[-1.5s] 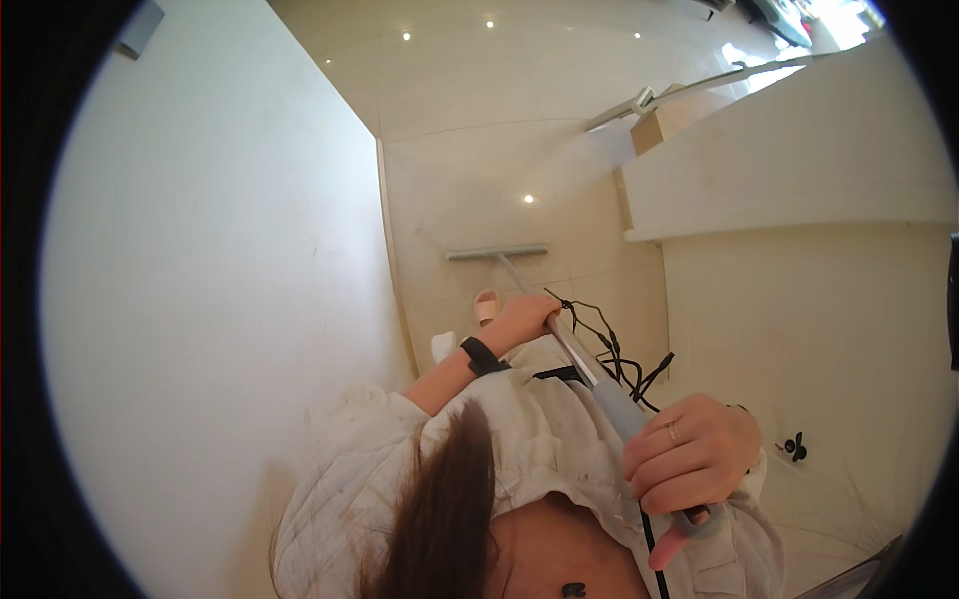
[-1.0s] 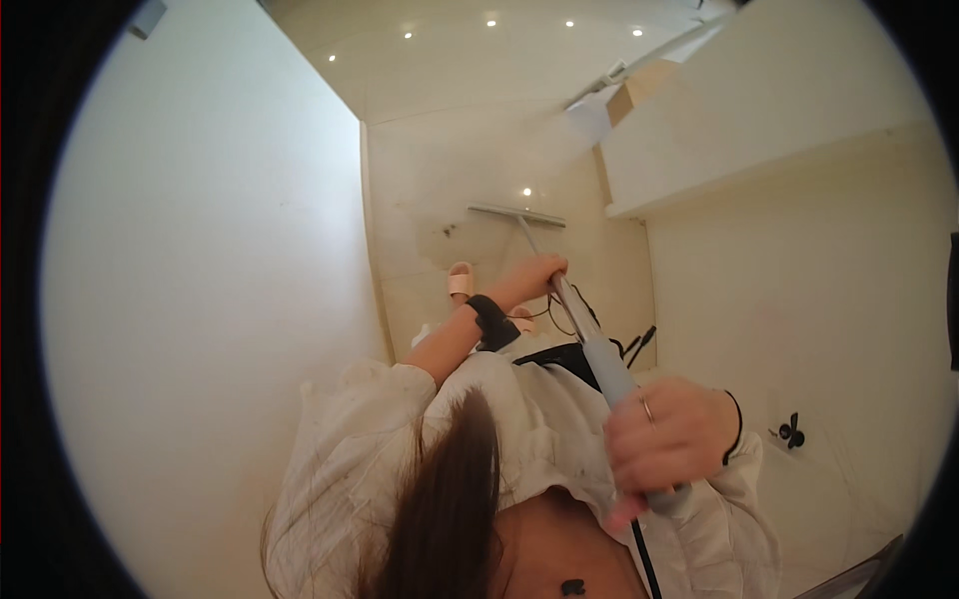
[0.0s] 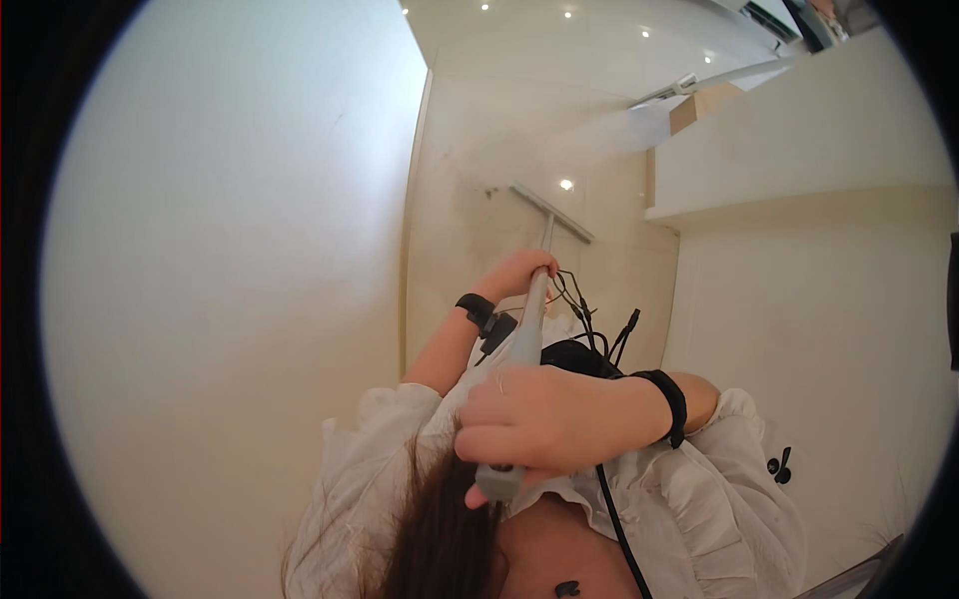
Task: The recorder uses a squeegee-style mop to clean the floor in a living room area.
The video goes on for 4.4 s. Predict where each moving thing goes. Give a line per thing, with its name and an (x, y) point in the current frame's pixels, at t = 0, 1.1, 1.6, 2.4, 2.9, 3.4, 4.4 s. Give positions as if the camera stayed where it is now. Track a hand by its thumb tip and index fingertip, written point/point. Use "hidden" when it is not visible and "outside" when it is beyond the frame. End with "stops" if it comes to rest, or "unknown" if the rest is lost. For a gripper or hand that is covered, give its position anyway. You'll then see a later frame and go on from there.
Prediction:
gray long-handled floor squeegee: (539, 282) (433, 195) (434, 194) (408, 259) (399, 250) (447, 224) (468, 273)
left hand: (549, 278)/(550, 274) (474, 189)/(476, 183) (477, 189)/(470, 181) (453, 270)/(453, 258) (444, 279)/(446, 266) (486, 245)/(492, 237) (498, 273)/(506, 272)
right hand: (482, 504)/(488, 450) (389, 335)/(398, 334) (395, 299)/(391, 293) (338, 427)/(361, 410) (279, 402)/(314, 368) (337, 338)/(354, 331) (355, 431)/(380, 401)

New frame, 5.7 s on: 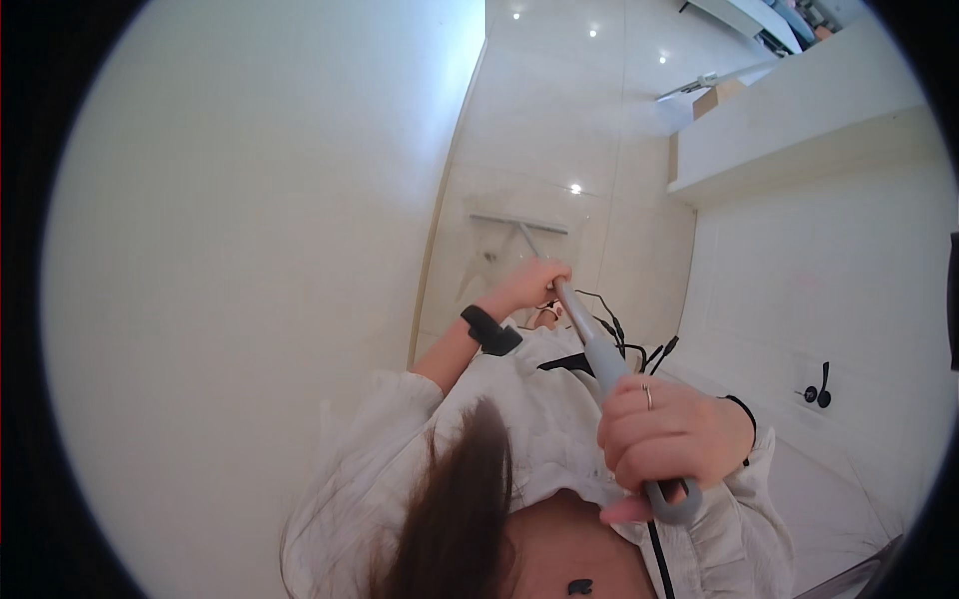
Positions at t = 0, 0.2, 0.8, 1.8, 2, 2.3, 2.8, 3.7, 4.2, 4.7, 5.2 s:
gray long-handled floor squeegee: (565, 292) (554, 262) (506, 262) (526, 266) (568, 236) (617, 255) (619, 377) (665, 351) (635, 372) (550, 421) (524, 484)
left hand: (559, 289)/(564, 281) (555, 256)/(560, 245) (512, 258)/(516, 251) (535, 280)/(541, 275) (572, 250)/(580, 247) (607, 258)/(616, 256) (601, 370)/(607, 362) (659, 332)/(663, 333) (641, 351)/(642, 348) (575, 392)/(577, 388) (552, 447)/(553, 443)
right hand: (607, 510)/(638, 480) (583, 430)/(608, 418) (484, 404)/(501, 393) (480, 419)/(512, 411) (546, 341)/(563, 340) (621, 355)/(631, 357) (595, 533)/(624, 519) (630, 471)/(658, 461) (611, 513)/(635, 487) (520, 557)/(527, 537) outside/(512, 593)

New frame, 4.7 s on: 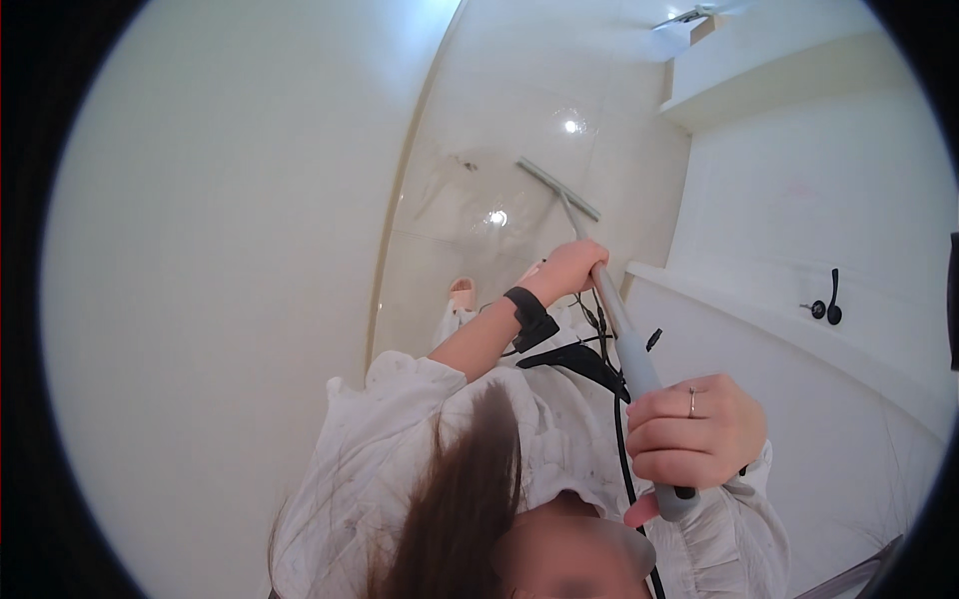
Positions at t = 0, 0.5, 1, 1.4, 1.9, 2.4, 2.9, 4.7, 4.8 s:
gray long-handled floor squeegee: (601, 277) (555, 390) (520, 319) (477, 243) (485, 246) (485, 252) (482, 300) (639, 216) (642, 208)
left hand: (593, 273)/(599, 266) (559, 354)/(562, 346) (539, 289)/(538, 284) (497, 220)/(502, 215) (501, 235)/(505, 233) (493, 250)/(494, 244) (482, 286)/(484, 282) (599, 237)/(608, 237) (596, 237)/(601, 235)
right hand: (624, 507)/(645, 456) outside/(592, 583) outside/(593, 585) (500, 425)/(514, 430) (471, 432)/(490, 435) (422, 448)/(452, 431) (408, 529)/(442, 487) (671, 328)/(715, 329) (693, 320)/(744, 312)

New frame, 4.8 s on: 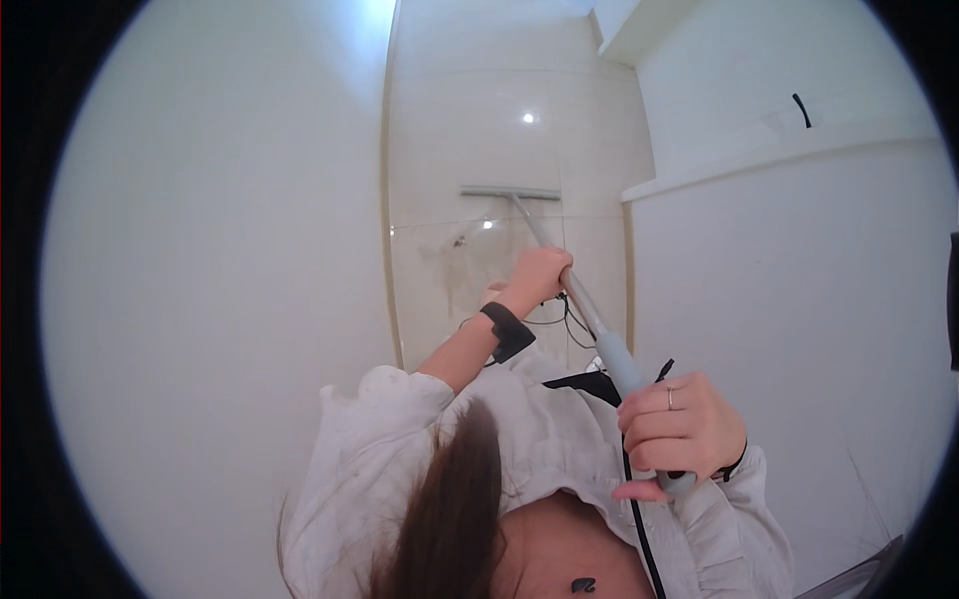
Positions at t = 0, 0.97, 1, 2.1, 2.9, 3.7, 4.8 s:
gray long-handled floor squeegee: (571, 282) (547, 222) (543, 226) (500, 128) (482, 147) (570, 113) (572, 109)
left hand: (561, 274)/(563, 269) (545, 253)/(543, 244) (541, 248)/(542, 241) (504, 147)/(508, 143) (485, 187)/(486, 183) (555, 140)/(562, 140) (546, 150)/(551, 147)
right hand: (617, 477)/(650, 454) (625, 341)/(621, 294) (616, 334)/(614, 290) (497, 182)/(508, 167) (492, 178)/(489, 172) (530, 125)/(540, 115) (610, 102)/(603, 86)

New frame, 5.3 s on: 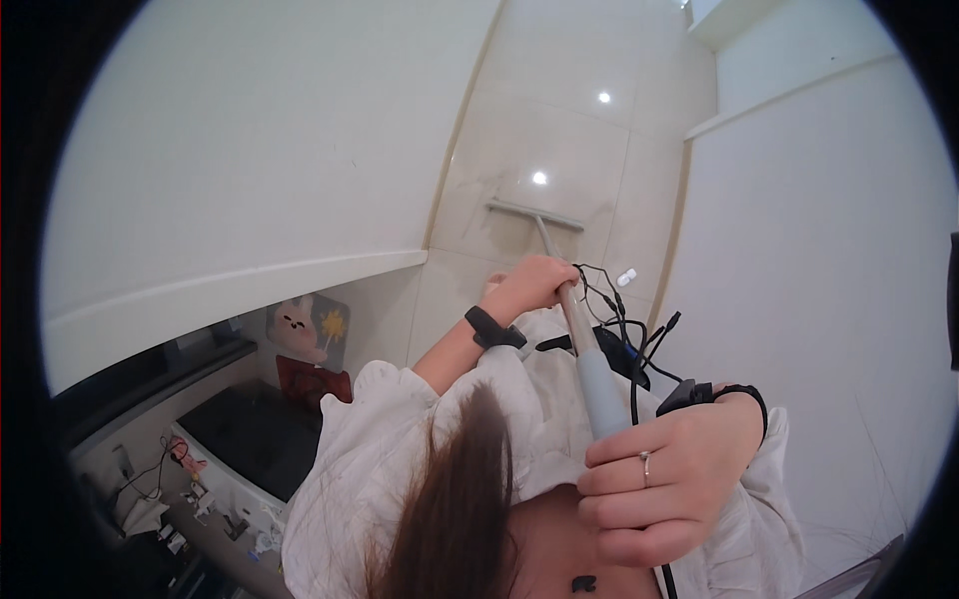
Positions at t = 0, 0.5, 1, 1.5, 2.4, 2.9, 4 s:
gray long-handled floor squeegee: (569, 297) (537, 245) (498, 281) (466, 374) (576, 355) (581, 383) (554, 378)
left hand: (567, 292)/(568, 287) (545, 224)/(551, 222) (518, 258)/(525, 255) (495, 341)/(494, 337) (595, 301)/(599, 303) (599, 327)/(606, 321) (547, 341)/(548, 335)
right hand: (615, 540)/(605, 534) (540, 413)/(552, 408) (467, 463)/(486, 459) (429, 574)/(438, 558) (517, 494)/(532, 498) (534, 534)/(566, 528) (537, 475)/(560, 454)

